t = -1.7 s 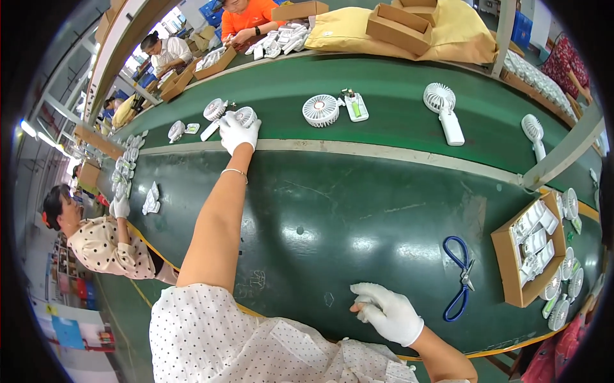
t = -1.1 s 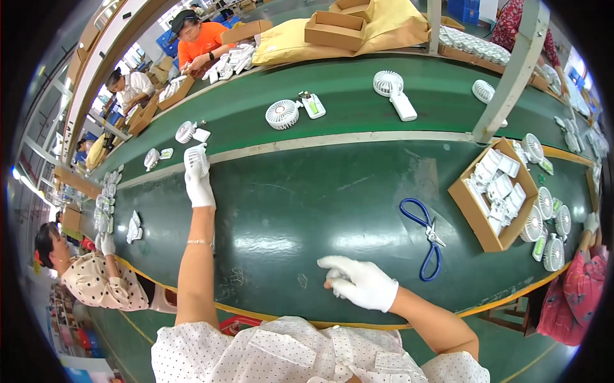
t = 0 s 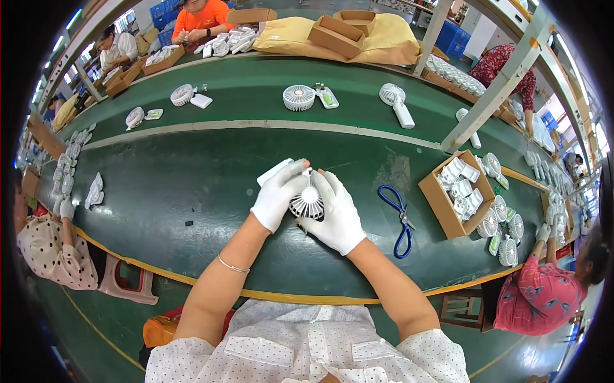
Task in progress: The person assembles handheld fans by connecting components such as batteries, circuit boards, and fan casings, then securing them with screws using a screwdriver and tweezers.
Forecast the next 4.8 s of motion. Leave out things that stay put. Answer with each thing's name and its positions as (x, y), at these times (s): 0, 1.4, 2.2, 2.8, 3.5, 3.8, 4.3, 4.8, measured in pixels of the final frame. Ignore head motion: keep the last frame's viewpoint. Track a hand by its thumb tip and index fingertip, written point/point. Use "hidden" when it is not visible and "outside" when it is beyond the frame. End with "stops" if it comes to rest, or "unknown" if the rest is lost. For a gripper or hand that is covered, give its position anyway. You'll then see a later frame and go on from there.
white handheld fan with wired battery handle: (303, 197) (377, 180) (339, 185) (317, 179) (313, 180) (316, 183) stops
left hand: (303, 178)/(307, 165) (338, 251)/(353, 238) (331, 214)/(333, 212) (311, 189)/(318, 200) (314, 193)/(320, 200) (315, 194)/(322, 203) (309, 188)/(322, 201) (306, 193)/(319, 195)
right hand: (304, 220)/(317, 174) (410, 167)/(366, 161) (352, 174)/(337, 176) (330, 211)/(317, 192) (326, 213)/(311, 201) (328, 208)/(314, 196) (329, 206)/(323, 191) (323, 213)/(311, 201)

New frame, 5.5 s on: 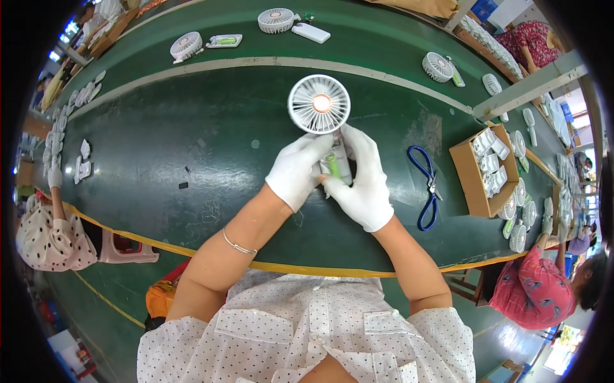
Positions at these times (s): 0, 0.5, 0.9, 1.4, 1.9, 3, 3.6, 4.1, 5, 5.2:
white handheld fan with wired battery handle: (322, 119) (328, 123) (345, 125) (351, 121) (337, 118) (313, 111) (302, 105) (320, 122) (332, 121) (341, 117)
white plastic handle cover: hidden hidden hidden hidden hidden (373, 163) (312, 157) (333, 164) (330, 168) (339, 165)
left hand: (330, 138)/(342, 136) (334, 141)/(343, 138) (343, 163)/(347, 155) (334, 148)/(340, 134) (338, 154)/(347, 140) (331, 142)/(336, 134) (324, 131)/(329, 118) (335, 155)/(347, 139) (330, 151)/(342, 135) (332, 149)/(348, 133)
right hand: (331, 173)/(344, 132) (346, 158)/(347, 128) (354, 159)/(348, 136) (387, 149)/(385, 128) (499, 157)/(500, 145) (381, 181)/(388, 147) (327, 173)/(330, 146) (324, 180)/(325, 174) (321, 182)/(314, 187) (340, 174)/(316, 187)

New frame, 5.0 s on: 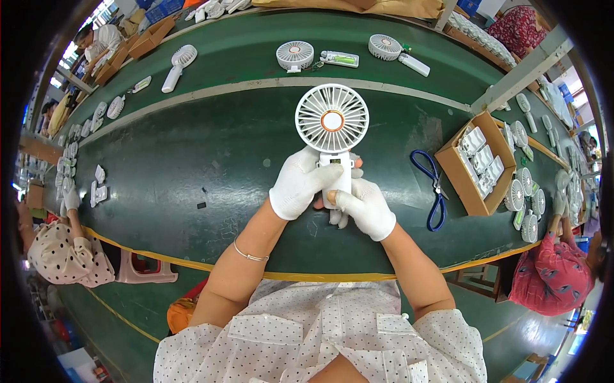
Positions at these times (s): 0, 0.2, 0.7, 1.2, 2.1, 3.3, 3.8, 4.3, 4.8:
white handheld fan with wired battery handle: (333, 137) (340, 133) (304, 95) (348, 40) stops
white handheld fan with wired battery handle: (304, 56) (304, 56) (304, 56) (307, 59) (326, 160) (410, 143) (380, 146) (380, 145) (363, 149)
white plastic handle cover: (336, 179) (342, 176) (307, 136) (351, 118) (455, 85) stops
left hand: (336, 164)/(347, 148) (337, 162)/(352, 145) (292, 102)/(292, 118) (319, 47)/(296, 27) (361, 179)/(343, 114) (379, 217)/(377, 179) (385, 229)/(377, 199) (350, 163)/(363, 167) (354, 177)/(356, 171)
right hand: (330, 193)/(324, 198) (347, 184)/(326, 199) (322, 191)/(306, 200) (302, 213)/(291, 221) (339, 192)/(360, 136) (461, 153)/(432, 126) (428, 152)/(395, 137) (422, 160)/(401, 130) (382, 165)/(379, 141)

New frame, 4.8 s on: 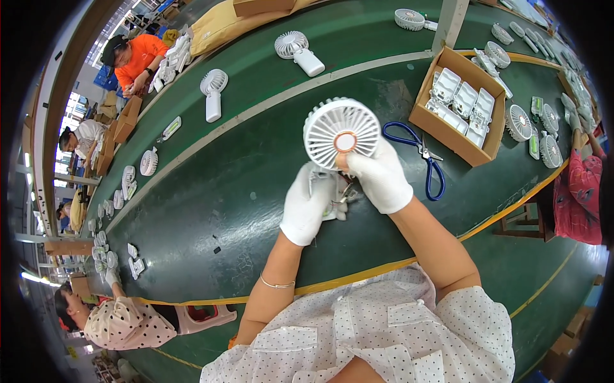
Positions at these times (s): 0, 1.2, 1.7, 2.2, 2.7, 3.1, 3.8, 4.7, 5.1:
white handheld fan with wired battery handle: (340, 145) (310, 154) (316, 157) (310, 158) (308, 156) (308, 158) (310, 159) (328, 161) (323, 159)
left hand: (329, 180)/(332, 172) (312, 173)/(320, 171) (315, 179)/(325, 178) (311, 169)/(326, 175) (301, 165)/(321, 172) (300, 167)/(320, 174) (297, 169)/(313, 168) (331, 175)/(342, 184) (324, 172)/(337, 178)
right hand: (341, 162)/(333, 138) (324, 185)/(310, 179) (327, 186)/(311, 179) (328, 178)/(314, 168) (328, 174)/(317, 165) (325, 177)/(309, 169) (323, 190)/(309, 183) (333, 155)/(339, 120) (329, 162)/(333, 126)

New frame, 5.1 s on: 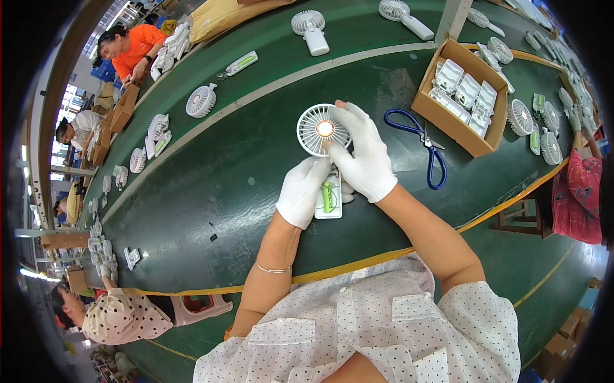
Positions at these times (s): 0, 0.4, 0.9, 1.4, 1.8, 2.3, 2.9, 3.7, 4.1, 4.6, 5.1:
white handheld fan with wired battery handle: (324, 145) (280, 138) (285, 139) (290, 138) (305, 132) (291, 146) (302, 142) (289, 142) (300, 142) (290, 141) (261, 145)
white plastic handle cover: hidden hidden hidden hidden hidden hidden hidden (400, 100) (348, 168) (312, 163) (286, 166)
left hand: (324, 157)/(338, 164) (301, 149)/(314, 139) (301, 149)/(313, 140) (305, 150)/(318, 142) (320, 159)/(329, 147) (309, 155)/(323, 151) (324, 143)/(334, 142) (298, 142)/(316, 136) (303, 141)/(321, 135) (316, 143)/(334, 137) (295, 140)/(302, 131)
right hand: (330, 147)/(335, 112) (313, 174)/(315, 126) (313, 171)/(312, 130) (327, 160)/(316, 136) (330, 155)/(319, 134) (400, 111)/(388, 90) (473, 80)/(469, 78) (429, 95)/(425, 80) (375, 177)/(363, 148) (339, 164)/(334, 139) (332, 172)/(316, 156)

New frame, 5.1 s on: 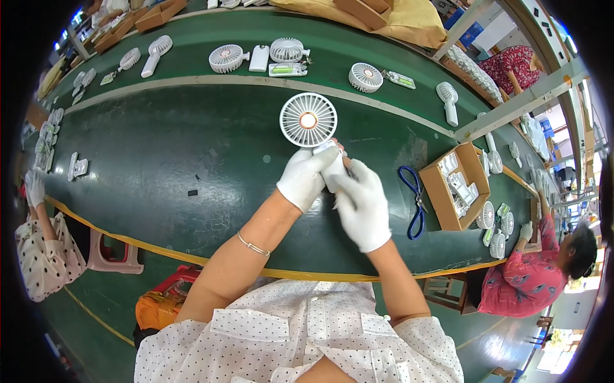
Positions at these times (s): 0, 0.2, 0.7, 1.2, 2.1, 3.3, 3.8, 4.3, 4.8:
white handheld fan with wired battery handle: (315, 135) (308, 126) (322, 128) (346, 132) (362, 140) (344, 51) stops
white handheld fan with wired battery handle: (233, 58) (233, 58) (233, 58) (233, 58) (233, 58) (282, 62) (295, 125) (340, 138) (332, 145)
white plastic handle cover: (332, 167) (324, 163) (326, 168) (345, 165) (350, 175) hidden (359, 68) stops
left hand: (332, 148)/(337, 144) (324, 141)/(327, 136) (322, 146)/(323, 140) (339, 167)/(334, 151) (336, 160)/(337, 148) (310, 77)/(297, 51) (348, 159)/(339, 114) (333, 156)/(326, 120) (353, 165)/(356, 148)
right hand: (346, 191)/(343, 170) (354, 172)/(349, 157) (328, 186)/(338, 152) (336, 184)/(347, 152) (322, 191)/(322, 196) (309, 198)/(294, 201) (333, 179)/(355, 142) (380, 156)/(379, 140) (400, 156)/(367, 144)

